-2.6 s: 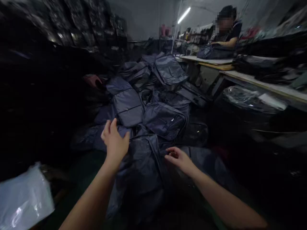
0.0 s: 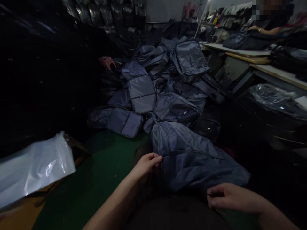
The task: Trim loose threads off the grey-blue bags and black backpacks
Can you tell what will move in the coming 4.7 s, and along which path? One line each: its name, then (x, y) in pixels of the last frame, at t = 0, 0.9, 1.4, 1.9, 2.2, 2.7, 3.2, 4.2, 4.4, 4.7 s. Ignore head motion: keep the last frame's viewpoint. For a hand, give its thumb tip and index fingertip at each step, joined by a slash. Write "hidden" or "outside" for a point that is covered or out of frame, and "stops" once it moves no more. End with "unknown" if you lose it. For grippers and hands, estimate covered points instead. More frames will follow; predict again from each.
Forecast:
black backpack with grey-blue lining: (192, 160) (185, 157) (181, 155) (176, 156) (177, 153) (180, 153) stops
small dark thread snips: (213, 195) (168, 158) (168, 160) (171, 153) (172, 153) (191, 148) (193, 162) (184, 165) (189, 165) (185, 167)
left hand: (163, 157)/(159, 162) (159, 162)/(165, 159) (156, 154)/(156, 157) (139, 148)/(135, 143) (172, 175)/(170, 172) (186, 174)/(181, 166) (177, 172)/(180, 166) (165, 154)/(164, 150) (166, 165)/(164, 161) (174, 172)/(172, 172)
right hand: (213, 207)/(215, 208) (162, 163)/(165, 164) (167, 163)/(168, 159) (167, 156)/(169, 154) (165, 156)/(170, 152) (184, 152)/(186, 150) (191, 164)/(189, 162) (181, 167)/(181, 163) (180, 165)/(183, 164) (179, 166)/(183, 170)

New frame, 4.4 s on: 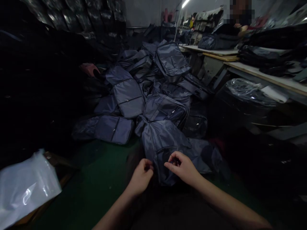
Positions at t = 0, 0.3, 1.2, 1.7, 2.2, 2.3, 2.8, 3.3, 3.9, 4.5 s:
black backpack with grey-blue lining: (165, 152) (167, 151) (160, 142) (149, 150) (150, 151) (150, 151) (150, 150) stops
small dark thread snips: (175, 162) (171, 165) (187, 149) (167, 135) (166, 146) (167, 146) (166, 146) (166, 147) (164, 145) (163, 143)
left hand: (153, 167)/(151, 163) (161, 172)/(160, 172) (160, 141)/(156, 136) (162, 153)/(165, 151) (155, 147)/(155, 146) (156, 146)/(156, 145) (156, 145)/(157, 144) (157, 147)/(158, 145) (149, 145)/(151, 142) (151, 144)/(151, 143)
right hand: (166, 164)/(169, 162) (165, 165)/(170, 169) (179, 149)/(180, 149) (162, 137)/(160, 136) (163, 149)/(162, 144) (163, 149)/(162, 144) (161, 149)/(161, 145) (161, 147)/(161, 147) (161, 147)/(158, 146) (159, 145)/(158, 143)

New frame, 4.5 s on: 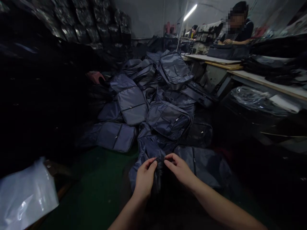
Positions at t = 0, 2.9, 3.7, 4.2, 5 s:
black backpack with grey-blue lining: (153, 167) (146, 165) (151, 162) (153, 159) (153, 169)
small dark thread snips: (170, 160) (191, 165) (189, 200) (196, 186) (194, 181)
left hand: (157, 161)/(157, 159) (100, 179)/(95, 171) (135, 179)/(138, 171) (152, 179)/(154, 176) (172, 185)/(173, 182)
right hand: (166, 162)/(164, 160) (182, 170)/(186, 171) (184, 207)/(186, 207) (193, 187)/(188, 182) (190, 180)/(193, 171)

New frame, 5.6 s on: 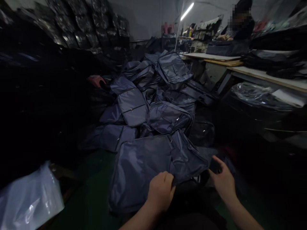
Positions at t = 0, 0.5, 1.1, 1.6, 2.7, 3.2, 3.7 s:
black backpack with grey-blue lining: (156, 169) (154, 173) (155, 170) (151, 171) (153, 170) (153, 169) (148, 170)
small dark thread snips: (215, 167) (216, 170) (216, 176) (213, 170) (185, 139) (183, 143) hidden
left hand: (171, 186)/(172, 183) (184, 180)/(179, 182) (206, 173)/(200, 182) (202, 171)/(197, 181) (203, 157)/(190, 151) unknown
right hand: (206, 167)/(211, 158) (197, 152)/(195, 152) (209, 178)/(203, 175) (205, 174)/(199, 171) (181, 142)/(181, 144) (179, 143)/(177, 144) (181, 138)/(178, 137)

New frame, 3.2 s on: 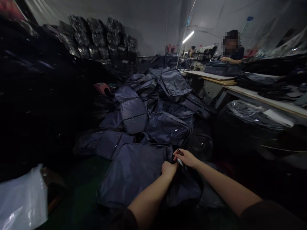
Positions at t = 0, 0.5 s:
right hand: (176, 153)/(174, 155) (178, 148)/(175, 147)

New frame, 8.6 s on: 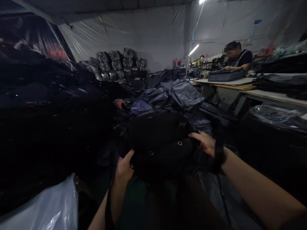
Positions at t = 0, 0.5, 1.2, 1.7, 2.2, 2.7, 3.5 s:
black backpack with grey-blue lining: (161, 146) (176, 181) (173, 180) (165, 174) (170, 180) (172, 182) (173, 180)
right hand: (190, 137)/(189, 136) (204, 163)/(202, 162) (207, 165)/(203, 165) (201, 157)/(200, 157) (196, 160)/(193, 160) (197, 163)/(195, 162) (198, 162)/(196, 162)

